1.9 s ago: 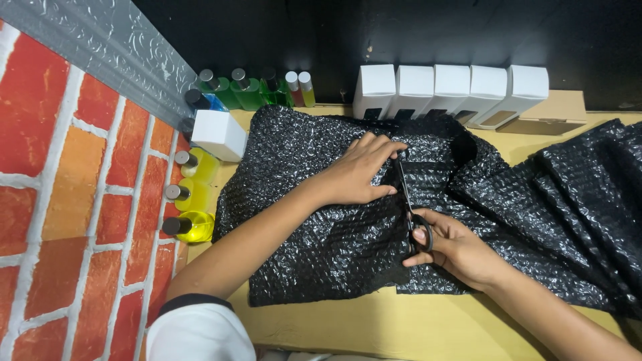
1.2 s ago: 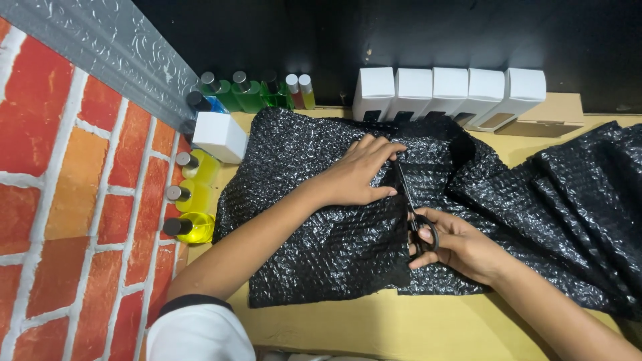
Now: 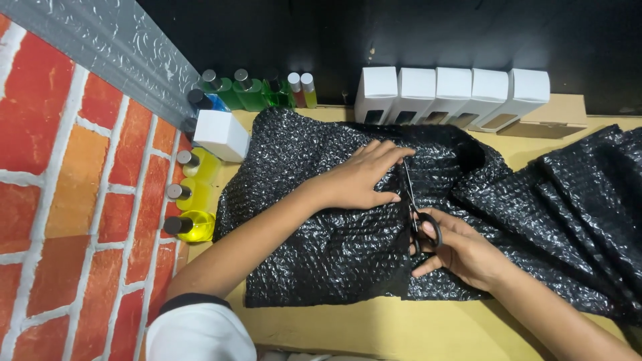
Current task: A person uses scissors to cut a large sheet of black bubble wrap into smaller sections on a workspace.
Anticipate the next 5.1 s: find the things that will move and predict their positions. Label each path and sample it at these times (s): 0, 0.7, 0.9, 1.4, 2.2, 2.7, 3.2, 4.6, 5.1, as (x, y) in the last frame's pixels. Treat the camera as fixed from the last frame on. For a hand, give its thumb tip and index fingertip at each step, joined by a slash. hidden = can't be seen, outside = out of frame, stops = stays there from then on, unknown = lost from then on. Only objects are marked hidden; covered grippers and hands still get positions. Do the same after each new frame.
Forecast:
black-handled scissors: (414, 211) (417, 212) (419, 211) (420, 212) (419, 212) (418, 212) (417, 212) (437, 224) (435, 207)
black bubble wrap sheet: (434, 200) (437, 199) (438, 198) (438, 197) (437, 197) (438, 197) (437, 197) (429, 195) (424, 192)
left hand: (395, 201)/(410, 155) (396, 199)/(414, 152) (399, 199)/(418, 151) (402, 202)/(421, 153) (402, 202)/(422, 150) (401, 203)/(421, 149) (401, 203)/(421, 150) (386, 196)/(397, 142) (373, 209)/(395, 154)
right hand: (422, 224)/(402, 219) (422, 226)/(400, 221) (425, 230)/(404, 220) (423, 235)/(405, 220) (420, 232)/(407, 217) (418, 234)/(406, 220) (419, 236)/(407, 221) (451, 239)/(433, 245) (430, 234)/(436, 199)

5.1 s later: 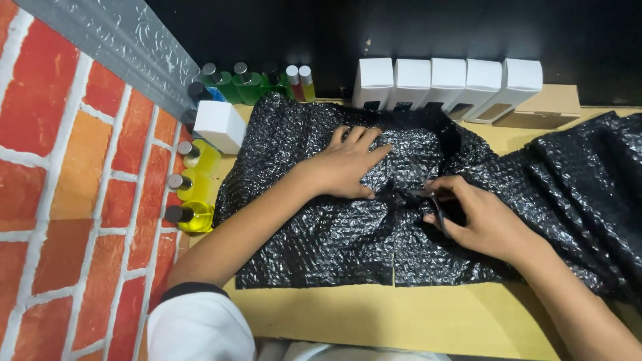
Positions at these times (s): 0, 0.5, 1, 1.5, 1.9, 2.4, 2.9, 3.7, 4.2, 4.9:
black-handled scissors: (431, 197) (439, 188) (425, 204) (429, 200) (429, 194) (431, 194) (429, 194) (433, 191) (435, 192) (460, 185)
black bubble wrap sheet: (421, 182) (418, 189) (423, 189) (427, 186) (431, 183) (431, 182) (430, 181) (435, 181) (435, 181) (433, 188)
left hand: (371, 200)/(392, 145) (391, 210)/(392, 151) (389, 214)/(407, 148) (394, 213)/(388, 152) (347, 178)/(370, 142) (342, 174)/(368, 140) (363, 168)/(376, 144) (393, 151)/(385, 157) (385, 142)/(381, 113) (405, 207)/(418, 155)
right hand: (427, 223)/(432, 188) (428, 208)/(437, 177) (433, 222)/(438, 198) (443, 223)/(443, 194) (445, 220)/(446, 188) (445, 219)/(447, 189) (444, 218)/(446, 190) (448, 217)/(450, 188) (450, 220)/(452, 188) (465, 212)/(447, 197)

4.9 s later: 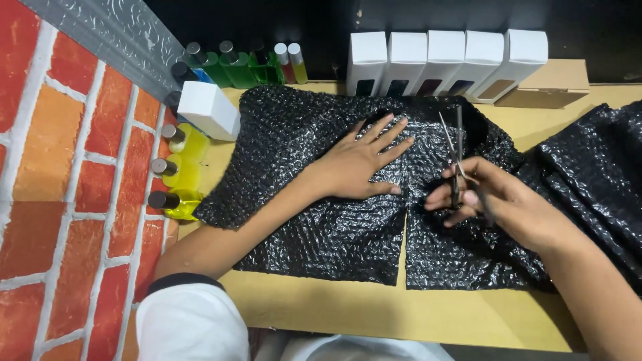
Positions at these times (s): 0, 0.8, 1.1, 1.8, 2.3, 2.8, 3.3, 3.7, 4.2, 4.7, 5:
black-handled scissors: (457, 168) (435, 189) (431, 192) (421, 192) (419, 187) stops
left hand: (401, 193)/(414, 138) (396, 193)/(412, 132) (395, 192)/(411, 130) (400, 189)/(411, 131) (404, 188)/(409, 129) (404, 202)/(404, 134) (411, 219)/(407, 141) (407, 211)/(405, 146) (390, 181)/(397, 164) (398, 191)/(406, 173) (398, 199)/(403, 182)
right hand: (462, 197)/(444, 181) (451, 197)/(424, 207) (448, 199)/(421, 208) (430, 205)/(408, 206) (425, 202)/(405, 198) (428, 198)/(408, 193) (426, 199)/(403, 196) (428, 200)/(402, 194) (427, 200)/(401, 191) (426, 207)/(404, 195) (424, 206)/(405, 193)

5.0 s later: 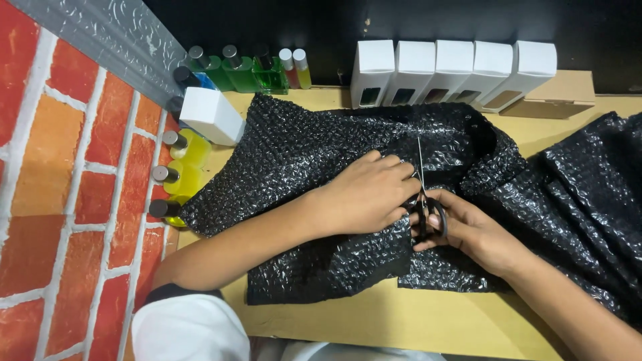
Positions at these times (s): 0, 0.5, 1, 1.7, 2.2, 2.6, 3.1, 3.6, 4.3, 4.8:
left hand: (401, 210)/(407, 192) (394, 168)/(401, 146) (407, 197)/(409, 154) (410, 214)/(413, 162) (408, 227)/(415, 171) (409, 233)/(415, 177) (412, 235)/(417, 181) (411, 234)/(417, 179) (392, 170)/(400, 137) (401, 176)/(400, 137)
right hand: (428, 218)/(407, 203) (432, 214)/(412, 202) (434, 219)/(414, 209) (433, 223)/(412, 201) (432, 221)/(413, 202) (433, 219)/(418, 201) (431, 216)/(417, 199) (432, 218)/(417, 198) (441, 202)/(420, 204) (433, 209)/(423, 207)

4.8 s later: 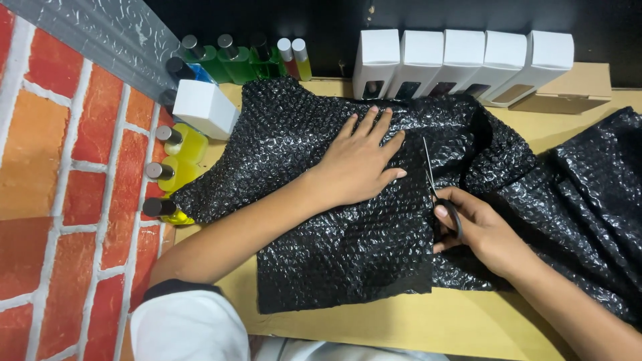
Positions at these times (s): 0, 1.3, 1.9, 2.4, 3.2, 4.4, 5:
left hand: (404, 173)/(404, 132) (397, 174)/(402, 140) (410, 200)/(417, 156) (412, 211)/(418, 163) (411, 214)/(418, 164) (413, 225)/(419, 172) (410, 187)/(413, 136)
right hand: (437, 208)/(427, 205) (432, 215)/(423, 206) (435, 210)/(424, 205) (433, 212)/(423, 204) (431, 214)/(422, 205) (434, 210)/(423, 202) (450, 200)/(429, 203)

